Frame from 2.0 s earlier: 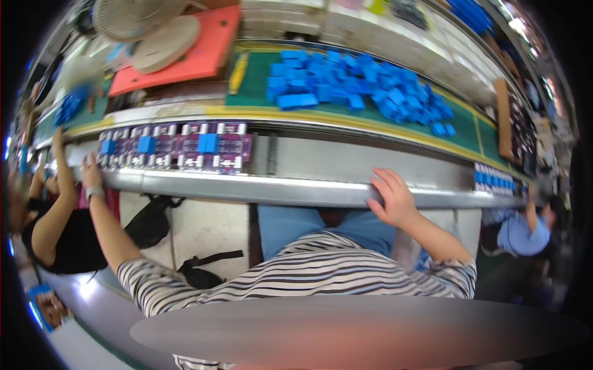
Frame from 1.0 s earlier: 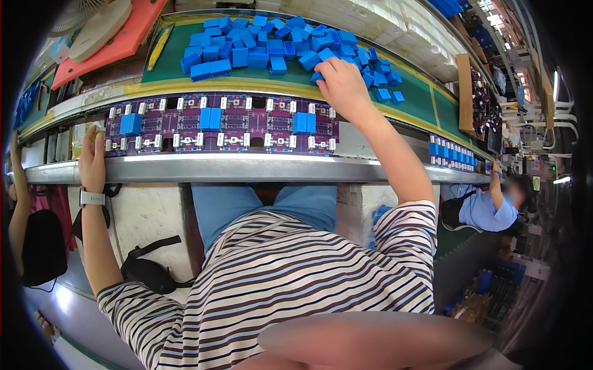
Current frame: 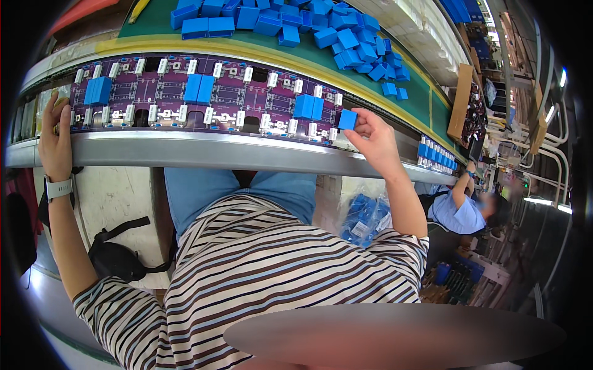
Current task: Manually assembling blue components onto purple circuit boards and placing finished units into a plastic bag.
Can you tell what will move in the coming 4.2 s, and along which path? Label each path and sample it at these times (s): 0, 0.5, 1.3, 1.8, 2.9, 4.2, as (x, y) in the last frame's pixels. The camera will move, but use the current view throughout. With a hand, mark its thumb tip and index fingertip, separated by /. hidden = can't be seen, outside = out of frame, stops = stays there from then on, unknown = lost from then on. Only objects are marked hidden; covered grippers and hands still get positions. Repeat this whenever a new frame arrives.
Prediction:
purple circuit board panel: (204, 93) (204, 93) (214, 96) (278, 101) (287, 103) (287, 103)
blue box component: (347, 119) (348, 120) (353, 124) hidden hidden (385, 146)
blue box component: (389, 89) (389, 89) (385, 88) (346, 114) (339, 116) (352, 123)
blue box component: (402, 93) (402, 93) (402, 93) (402, 93) (402, 93) (336, 118)
left hand: (64, 110)/(58, 92) (66, 110)/(60, 93) (75, 107)/(67, 90) (137, 116)/(125, 84) stops
right hand: (347, 133)/(352, 111) (349, 132)/(353, 111) (384, 94)/(389, 77) (350, 129)/(349, 103) (344, 128)/(341, 104) (341, 130)/(343, 106)

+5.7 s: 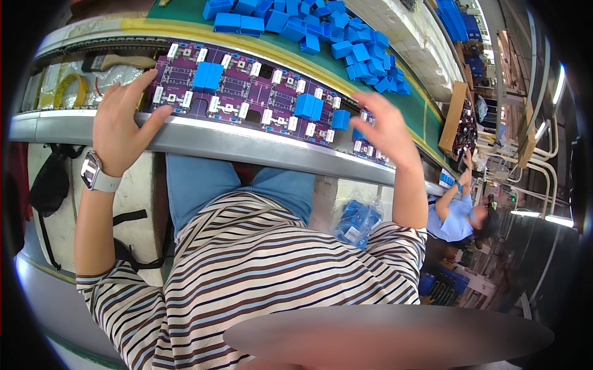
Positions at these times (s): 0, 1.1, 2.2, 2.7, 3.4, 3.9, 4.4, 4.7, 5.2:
purple circuit board panel: (301, 107) (341, 127) (345, 132) (345, 132) (345, 132) (345, 132) (345, 132) (345, 132) (358, 137)
blue box component: (399, 158) (399, 158) (399, 158) (399, 158) (399, 158) (399, 158) (399, 158) (399, 158) (422, 164)
blue box component: (341, 119) (370, 141) hidden hidden hidden hidden hidden hidden hidden
blue box component: hidden (346, 69) (323, 118) (327, 119) (342, 125) (342, 125) (342, 125) (342, 125) hidden
blue box component: hidden hidden hidden (353, 74) (360, 84) (341, 111) (336, 114) (332, 115) (329, 114)
left hand: (164, 107)/(154, 70) (237, 143)/(231, 94) (252, 146)/(249, 96) (251, 144)/(248, 96) (260, 145)/(257, 100) (257, 144)/(252, 98) unknown
right hand: (354, 123)/(355, 98) (349, 79)/(357, 60) (340, 129)/(339, 109) (337, 130)/(334, 112) (353, 85)/(364, 73) (340, 126)/(340, 99) (339, 126)/(341, 101) (336, 126)/(338, 103) (341, 119)/(343, 93)

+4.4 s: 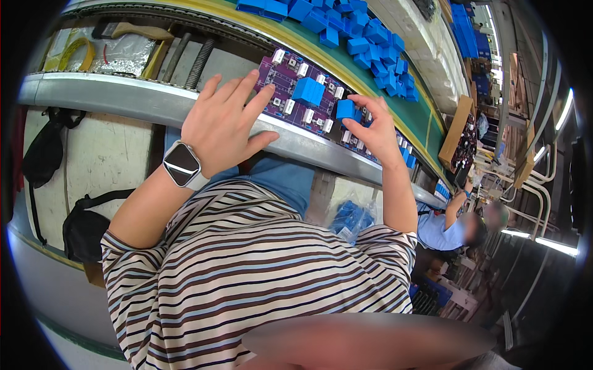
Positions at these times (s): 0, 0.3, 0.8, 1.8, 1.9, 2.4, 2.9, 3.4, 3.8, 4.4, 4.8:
purple circuit board panel: (354, 135) (354, 135) (362, 130) (396, 147) (396, 147) (396, 147) (404, 146) (435, 178) (447, 190) (442, 177) (442, 177)
blue box component: hidden hidden hidden (343, 108) (343, 108) (340, 109) (339, 102) (365, 127) (411, 161) hidden hidden
right hand: (347, 123)/(351, 99) (344, 123)/(349, 99) (350, 115)/(355, 90) (343, 122)/(349, 98) (343, 121)/(349, 97) (344, 120)/(349, 99) (314, 138)/(314, 118) (324, 145)/(335, 136) (382, 143)/(385, 147) (347, 77)/(359, 58) (347, 83)/(358, 62)

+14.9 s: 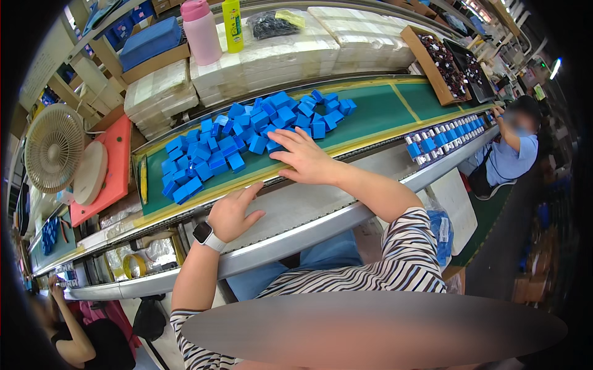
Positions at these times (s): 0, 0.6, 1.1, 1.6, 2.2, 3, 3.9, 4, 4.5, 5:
left hand: (261, 213)/(260, 184) (259, 215)/(260, 187) (275, 209)/(273, 186) (277, 208)/(272, 189) (282, 205)/(278, 187) (278, 193)/(275, 177) (275, 208)/(275, 184) stops
right hand: (283, 174)/(274, 158) (281, 173)/(270, 156) (295, 164)/(284, 150) unknown

